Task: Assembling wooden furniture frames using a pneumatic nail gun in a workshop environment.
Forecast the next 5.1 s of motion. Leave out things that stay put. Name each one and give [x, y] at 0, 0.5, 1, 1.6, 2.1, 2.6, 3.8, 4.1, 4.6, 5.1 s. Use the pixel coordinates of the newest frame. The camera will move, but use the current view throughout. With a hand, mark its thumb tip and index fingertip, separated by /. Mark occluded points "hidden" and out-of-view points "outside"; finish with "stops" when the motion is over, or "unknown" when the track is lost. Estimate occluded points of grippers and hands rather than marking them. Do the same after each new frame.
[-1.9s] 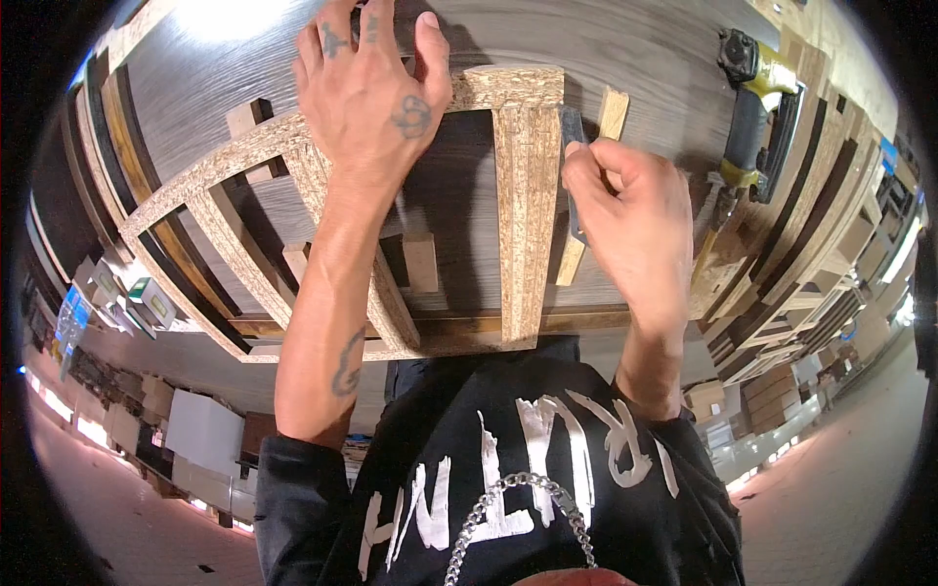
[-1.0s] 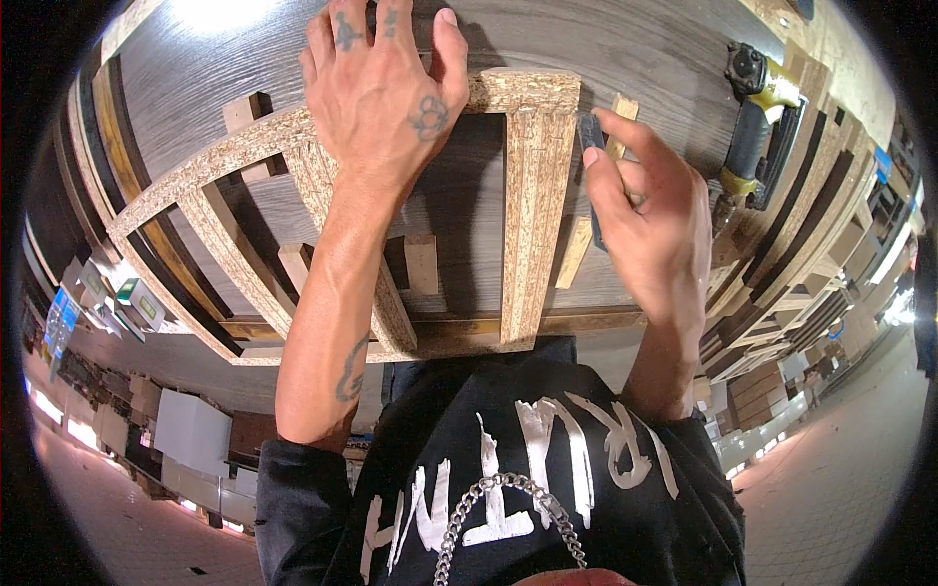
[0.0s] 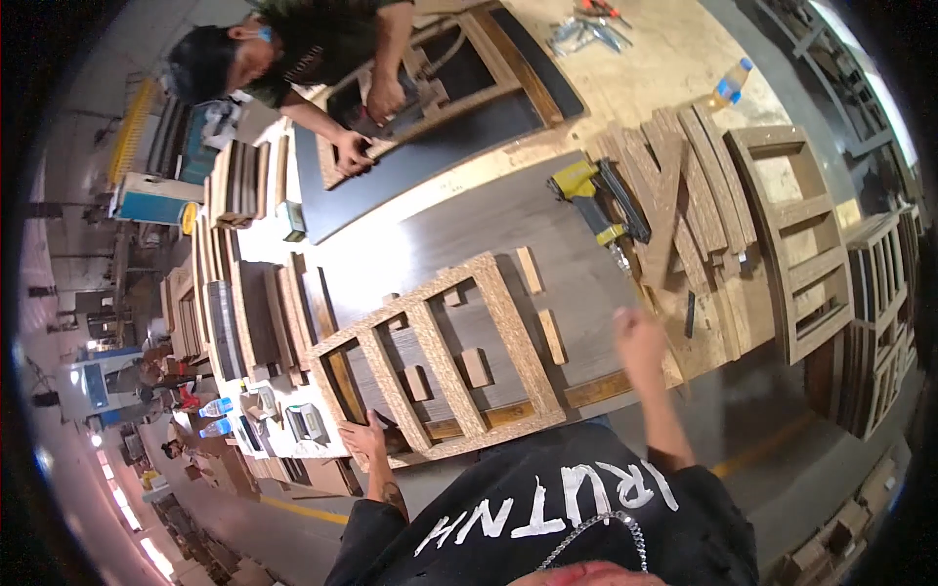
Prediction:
assembled chipboard frame: [437, 356] [435, 355] [569, 351] [831, 283] [799, 245] [799, 245] [804, 233] stops
short chipboard slat: [663, 212] [663, 212] [663, 212] [663, 212] [663, 212] [663, 212] [663, 212] [663, 212] [658, 187] [541, 282]
left hand: [370, 410]/[338, 419] [354, 408]/[346, 417] [396, 355]/[370, 352] [782, 160]/[772, 134] [749, 146]/[740, 118] [737, 141]/[730, 123] unknown
right hand: [621, 315]/[628, 325] [522, 353]/[544, 335] [687, 409]/[710, 394] [831, 377]/[828, 391] [804, 333]/[810, 355] [802, 334]/[805, 353] [778, 337]/[788, 323] [636, 326]/[644, 308] [640, 225]/[666, 221] [547, 325]/[565, 311]

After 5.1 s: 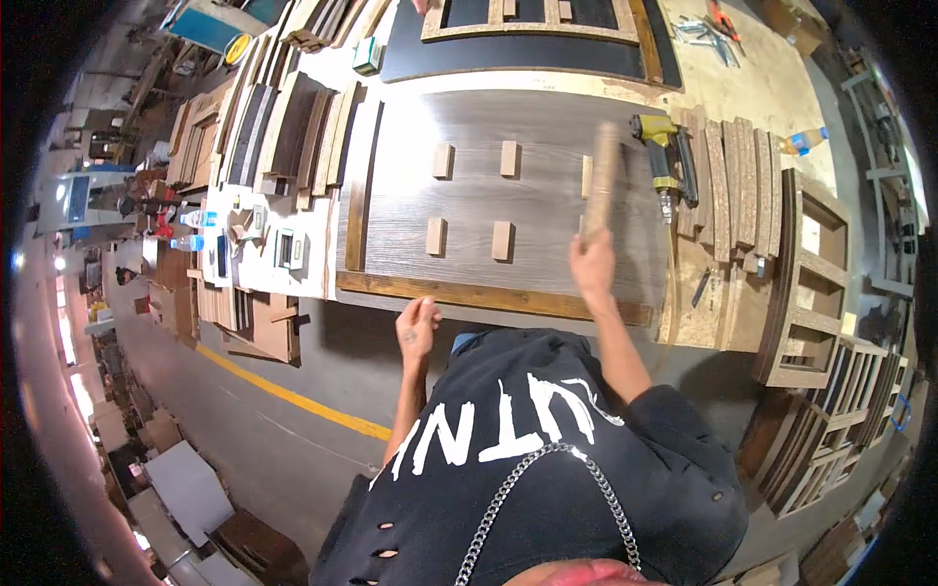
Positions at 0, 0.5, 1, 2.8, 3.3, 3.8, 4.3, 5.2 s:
short chipboard slat: [599, 188] [523, 197] stops
short chipboard slat: hidden hidden hidden [355, 131] [355, 131] [355, 131] [431, 216] [603, 209]
short chipboard slat: hidden hidden hidden [331, 140] [331, 140] [328, 138] [380, 207] [397, 224]
left hand: [428, 299]/[434, 300] [417, 257]/[422, 259] [484, 271]/[473, 245] [342, 210]/[339, 205] [366, 160]/[329, 165] [359, 165]/[341, 171] [383, 250]/[395, 237] [399, 265]/[396, 269]
right hand: [580, 235]/[599, 232] [511, 229]/[531, 219] [506, 228]/[526, 217] [466, 219]/[487, 216] [493, 267]/[517, 260] [424, 220]/[446, 205] [413, 231]/[430, 221] [622, 218]/[631, 215]

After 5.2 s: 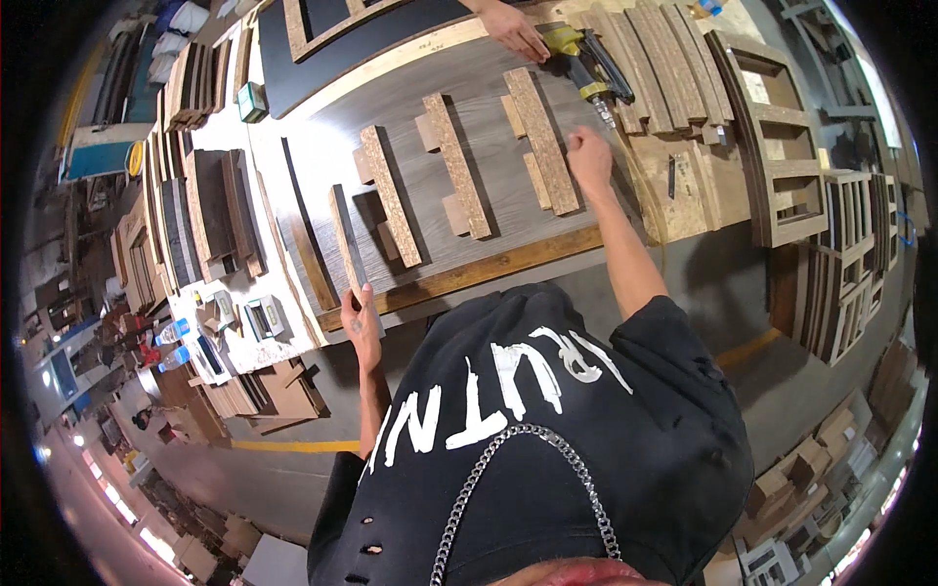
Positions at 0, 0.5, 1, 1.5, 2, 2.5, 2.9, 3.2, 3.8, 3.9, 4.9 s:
short chipboard slat: [347, 249] [344, 243] [341, 227] [357, 192] [322, 229] [318, 228] [318, 225] [312, 235] [321, 230] stops
left hand: [368, 286]/[368, 290] [365, 284]/[360, 289] [366, 263]/[348, 266] [385, 209]/[355, 207] [345, 245]/[322, 256] [334, 233]/[304, 228] [337, 230]/[309, 223] [327, 241]/[299, 234] [357, 278]/[336, 281] [356, 275]/[336, 278] [191, 232]/[181, 239]
right hand: [564, 141]/[571, 135] [613, 147]/[614, 143] [606, 152]/[616, 152] [546, 148]/[568, 128] [545, 147]/[570, 131] [537, 153]/[566, 141] [541, 154]/[569, 142] [527, 153]/[556, 149] [597, 168]/[604, 168] [591, 174]/[597, 172] [558, 283]/[559, 296]

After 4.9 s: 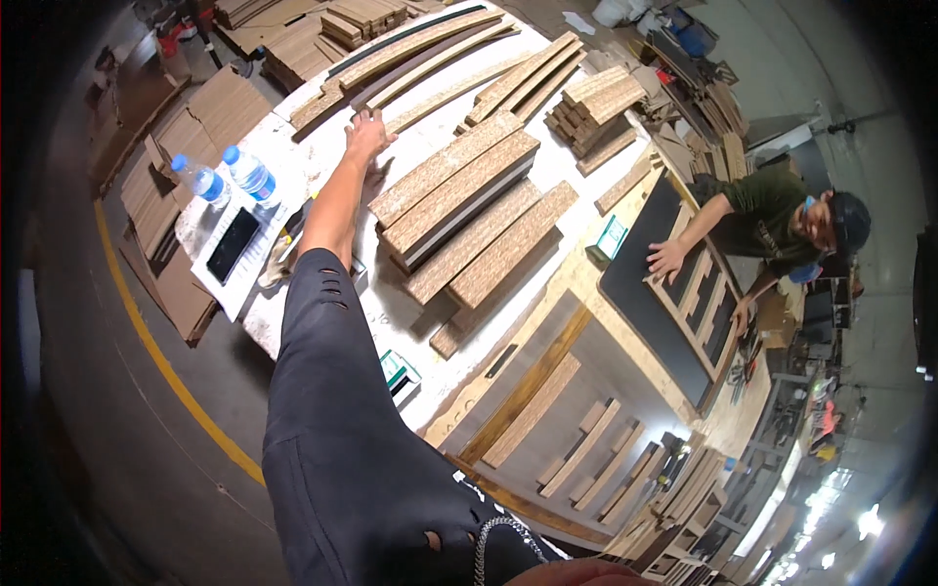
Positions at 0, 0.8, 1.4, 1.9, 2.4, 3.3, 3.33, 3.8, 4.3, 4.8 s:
long chipboard rail: hidden [457, 92] [434, 109] [650, 428] [545, 508] [548, 493] stops
long chipboard rail: [447, 94] [452, 82] [437, 105] [587, 398] [568, 578] [598, 550] [600, 548] [651, 535] [667, 523] [619, 547]
left hand: [396, 137]/[376, 114] [415, 143]/[393, 129] [396, 238]/[386, 197] [508, 470]/[495, 454] [481, 563]/[471, 539] [497, 560]/[491, 546] [494, 558]/[488, 543] [532, 551]/[517, 533] [537, 555]/[526, 543] [540, 561]/[528, 546]
right hand: [573, 546]/[566, 550] [582, 536]/[575, 541] [590, 470]/[595, 462] [598, 483]/[607, 467] [549, 519]/[560, 505] [547, 502]/[557, 493] [544, 501]/[555, 492] [560, 506]/[563, 502] stops

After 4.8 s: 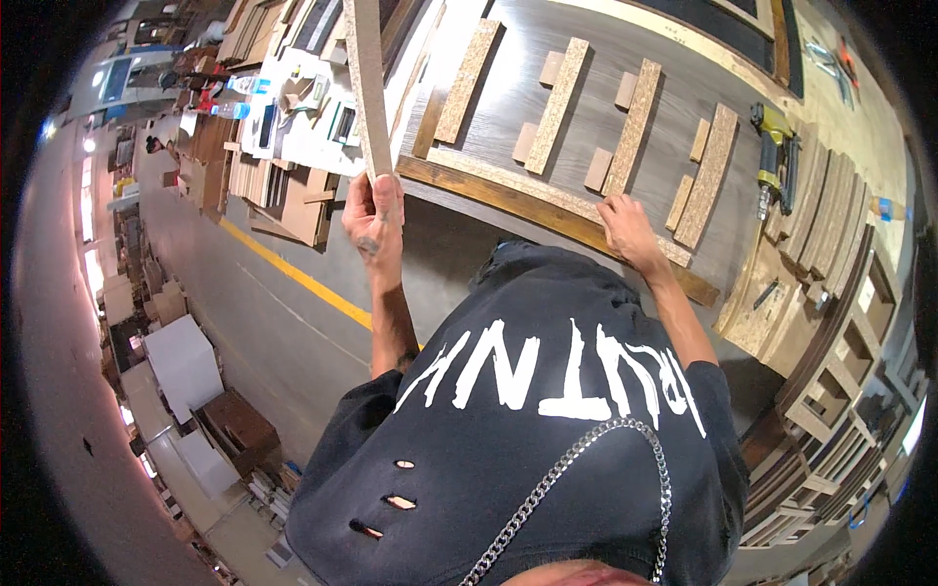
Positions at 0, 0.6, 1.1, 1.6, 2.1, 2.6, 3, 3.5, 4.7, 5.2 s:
long chipboard rail: [366, 73] [594, 3] [615, 45] [609, 60] [609, 49] [617, 50] [617, 50] [617, 50] [635, 62] [633, 58]
left hand: [378, 176]/[387, 170] [485, 63]/[469, 42] [549, 26]/[547, 11] [561, 37]/[562, 38] [510, 39]/[513, 33] [542, 136]/[530, 160] [645, 202]/[628, 201] [704, 218]/[717, 183] [718, 121]/[721, 98] [720, 119]/[720, 93]
right hand: [607, 225]/[601, 207] [685, 102]/[718, 62] [701, 77]/[702, 64] [697, 97]/[695, 85] [700, 63]/[703, 63] outside outside [788, 477]/[785, 480] [672, 212]/[703, 211] [672, 213]/[706, 209]

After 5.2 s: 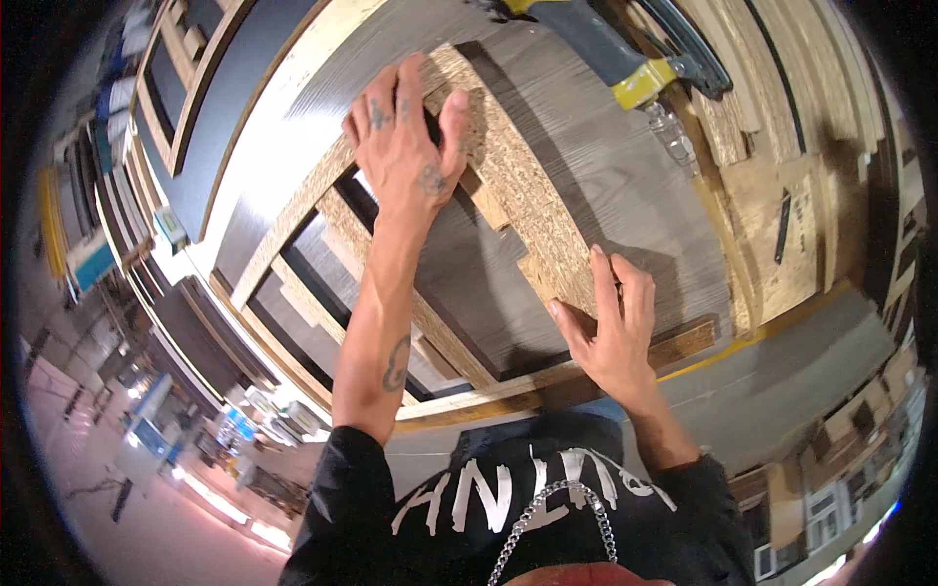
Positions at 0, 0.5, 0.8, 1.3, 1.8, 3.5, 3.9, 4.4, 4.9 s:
short chipboard slat: [528, 198] [521, 193] [517, 198] [507, 166] [483, 212] [423, 199] [337, 176] [332, 179] [342, 194]
yellow and black pneumatic nail gun: [616, 37] [616, 37] [616, 37] [616, 37] [616, 37] outside [602, 59] [560, 52] [558, 52]
left hand: [464, 97]/[419, 57] [461, 103]/[417, 63] [462, 103]/[413, 63] [456, 101]/[421, 64] [423, 86]/[416, 58] [496, 109]/[430, 67] [511, 115]/[388, 71] [505, 112]/[390, 71] [506, 116]/[397, 71]
right hand: [560, 305]/[598, 250] [557, 311]/[592, 255] [556, 313]/[592, 257] [480, 191]/[520, 88] [480, 156]/[505, 43] [635, 25]/[648, 0] [671, 172]/[594, 25] [588, 121]/[577, 48] [602, 109]/[580, 16]

